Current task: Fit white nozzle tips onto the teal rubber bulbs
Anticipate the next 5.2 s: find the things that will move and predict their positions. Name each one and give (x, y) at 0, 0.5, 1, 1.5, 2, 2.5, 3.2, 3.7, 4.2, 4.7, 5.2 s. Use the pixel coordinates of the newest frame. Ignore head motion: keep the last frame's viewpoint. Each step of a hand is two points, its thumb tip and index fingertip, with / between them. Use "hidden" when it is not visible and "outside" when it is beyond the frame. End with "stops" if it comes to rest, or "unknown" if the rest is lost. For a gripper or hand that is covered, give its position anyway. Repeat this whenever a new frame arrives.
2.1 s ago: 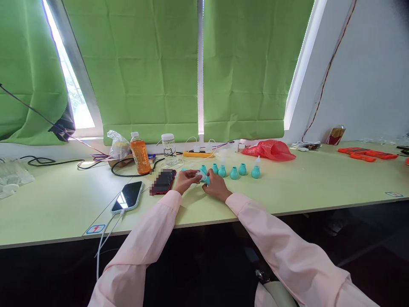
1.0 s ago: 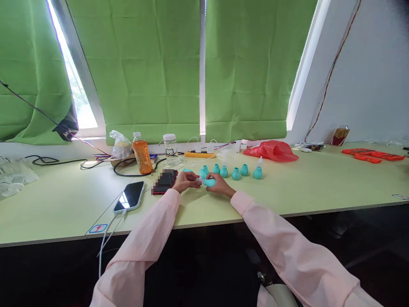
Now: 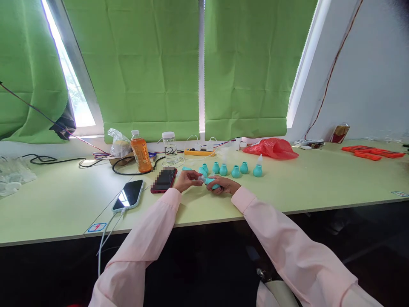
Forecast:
left hand: (204, 185)/(203, 177) (194, 176)/(195, 173) (196, 173)/(195, 172) (199, 174)/(196, 172) (195, 172)/(194, 172) (191, 167)/(194, 167) (198, 174)/(199, 174) (199, 179)/(200, 178) (198, 175)/(198, 175) stops
right hand: (207, 189)/(208, 184) (206, 176)/(207, 173) (208, 181)/(209, 175) (207, 180)/(208, 176) (203, 180)/(203, 174) (202, 179)/(205, 183) (208, 175)/(208, 181) (206, 184)/(210, 185) (205, 182)/(208, 182) stops

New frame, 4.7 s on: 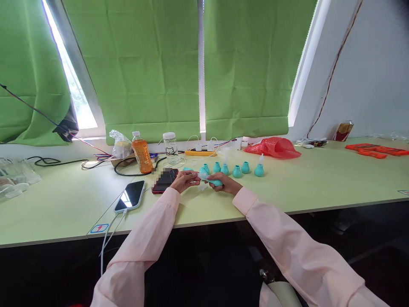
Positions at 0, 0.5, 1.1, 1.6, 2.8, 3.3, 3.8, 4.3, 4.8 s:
teal rubber bulb: (215, 182) (215, 182) (213, 176) (210, 179) (218, 176) (220, 175) stops
white nozzle tip: (203, 175) (203, 176) (202, 172) (200, 175) (222, 166) stops
left hand: (198, 173)/(199, 174) (199, 175)/(198, 176) (197, 169)/(200, 166) (196, 170)/(199, 169) (203, 188)/(205, 181) (202, 182)/(202, 185) (196, 178)/(198, 174) (197, 181)/(198, 182) (198, 181)/(198, 181)
right hand: (206, 177)/(207, 183) (205, 180)/(206, 184) (204, 177)/(204, 174) (202, 180)/(200, 177) (219, 170)/(220, 170) (221, 169)/(223, 160) (202, 188)/(200, 179) (202, 186)/(200, 183) (207, 186)/(202, 184)

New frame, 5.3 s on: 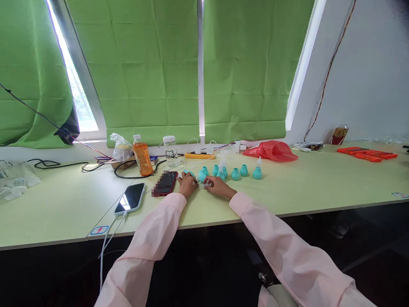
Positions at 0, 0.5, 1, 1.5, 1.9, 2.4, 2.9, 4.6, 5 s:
white nozzle tip: (207, 185) (206, 184) (204, 184) (204, 184) (203, 183) (203, 183) (203, 182) (194, 178) (194, 181)
left hand: (197, 184)/(197, 184) (200, 181)/(199, 179) (201, 181)/(200, 182) (200, 184)/(203, 182) (205, 187)/(205, 183) (204, 186)/(206, 181) (204, 185)/(205, 182) (194, 172)/(193, 171) (195, 175)/(194, 173)
right hand: (205, 187)/(204, 185) (206, 185)/(204, 183) (205, 185)/(203, 184) (204, 181)/(203, 181) (205, 179)/(204, 181) (204, 179)/(205, 181) (205, 178)/(204, 178) (202, 183)/(200, 176) (202, 185)/(199, 182)

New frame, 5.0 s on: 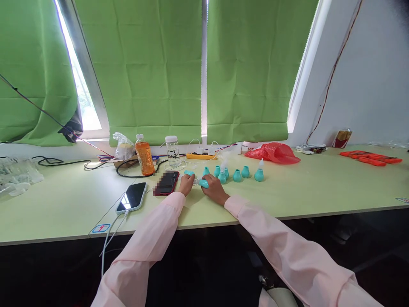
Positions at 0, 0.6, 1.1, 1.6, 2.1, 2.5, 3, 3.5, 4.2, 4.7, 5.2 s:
white nozzle tip: (196, 181) (197, 185) (197, 186) (197, 186) (198, 186) (198, 187) (202, 179) (206, 172) (204, 177) (204, 179) (200, 176)
right hand: (204, 186)/(201, 182) (200, 193)/(201, 189) (201, 196)/(202, 193) (201, 196)/(202, 192) (201, 196)/(203, 192) (201, 196)/(203, 192) (202, 184)/(202, 182) (207, 175)/(204, 175) (205, 180)/(203, 179) stops

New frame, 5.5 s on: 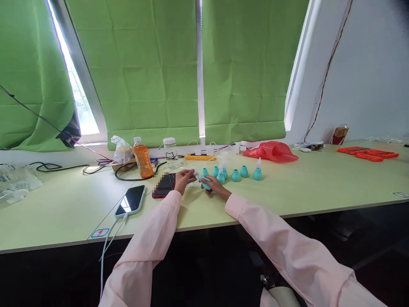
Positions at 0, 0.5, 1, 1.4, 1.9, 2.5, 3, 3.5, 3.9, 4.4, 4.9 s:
teal rubber bulb: (206, 184) (203, 182) (202, 183) (203, 182) (203, 181) (204, 182) (214, 181) (244, 177) stops
white nozzle tip: (198, 177) (196, 177) (196, 178) (196, 177) (197, 176) (198, 176) (211, 171) (243, 168) stops
right hand: (200, 179)/(201, 183) (197, 183)/(200, 183) (196, 184)/(199, 184) (197, 182)/(198, 183) (198, 179)/(199, 181) (199, 179)/(199, 183) (210, 176)/(211, 177) (241, 171)/(242, 171) (243, 173)/(246, 172) (226, 177)/(223, 174) (210, 182)/(207, 186)

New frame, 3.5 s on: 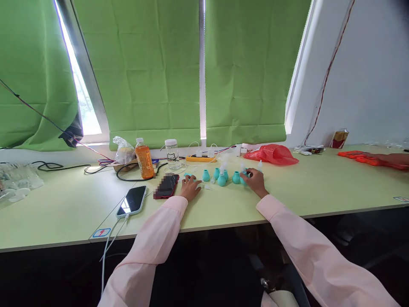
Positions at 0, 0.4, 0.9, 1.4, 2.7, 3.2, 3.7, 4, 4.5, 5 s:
white nozzle tip: (207, 188) (207, 188) (207, 188) hidden (202, 184) (202, 180) (203, 179) (203, 178) (203, 179) (200, 180)
left hand: (200, 188)/(203, 183) (200, 187)/(201, 186) (202, 186)/(203, 189) (205, 183)/(201, 187) (196, 173)/(196, 173) (197, 174)/(198, 174) (198, 175)/(199, 174) (197, 174)/(198, 174) (202, 177)/(201, 177) (200, 176)/(200, 178)
right hand: (242, 173)/(243, 173) (244, 175)/(247, 175) (227, 179)/(224, 175) (211, 184)/(208, 188) (201, 185)/(200, 180) (205, 181)/(206, 175) stops

